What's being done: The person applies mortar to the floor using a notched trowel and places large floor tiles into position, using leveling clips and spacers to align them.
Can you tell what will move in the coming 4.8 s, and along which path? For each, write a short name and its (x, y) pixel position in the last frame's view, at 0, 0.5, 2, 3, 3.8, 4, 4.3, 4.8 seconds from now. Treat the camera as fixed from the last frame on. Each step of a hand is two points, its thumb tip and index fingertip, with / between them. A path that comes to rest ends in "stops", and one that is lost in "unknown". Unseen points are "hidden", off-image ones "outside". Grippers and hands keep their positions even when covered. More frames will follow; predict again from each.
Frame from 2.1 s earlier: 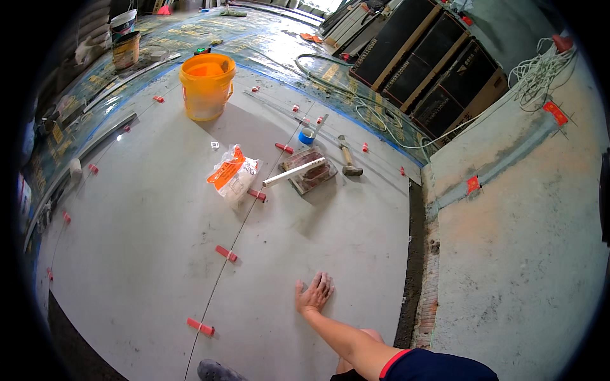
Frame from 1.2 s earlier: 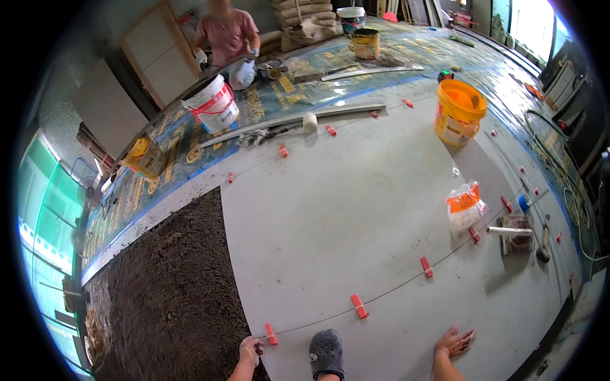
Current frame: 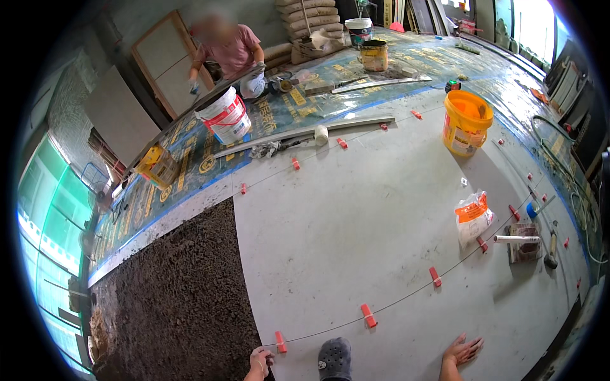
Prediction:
left hand: (267, 351)/(265, 347) (266, 346)/(272, 342) (450, 261)/(437, 252) (542, 247)/(541, 244) (535, 250)/(534, 244) stops
right hand: (466, 336)/(482, 338) (458, 336)/(479, 332) (481, 375)/(497, 370) (548, 303)/(549, 311) (556, 303)/(551, 313) (568, 300)/(564, 308) (570, 267)/(572, 265) (572, 238)/(578, 234)

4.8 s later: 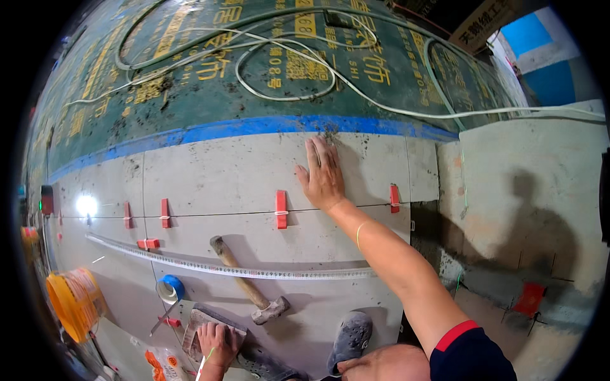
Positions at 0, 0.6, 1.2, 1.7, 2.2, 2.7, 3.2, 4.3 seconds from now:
right hand: (297, 171)/(309, 143) (311, 177)/(321, 148) (288, 216)/(298, 213) (285, 213)/(294, 208) (289, 215)/(302, 210) (288, 211)/(302, 209) (288, 213)/(297, 211) (299, 208)/(310, 214)

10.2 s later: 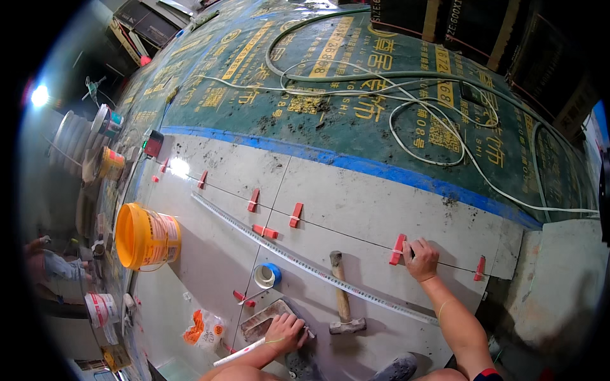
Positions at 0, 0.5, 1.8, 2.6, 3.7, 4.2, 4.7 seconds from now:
long white measuring tape strip: (300, 263) (300, 263) (300, 263) (300, 263) (300, 263) (308, 261) (325, 273)
right hand: (406, 244)/(414, 250) (406, 244)/(413, 251) (408, 243)/(414, 249) (408, 243)/(415, 249) (404, 242)/(408, 247) (386, 304)/(394, 301) (504, 280)/(505, 271)

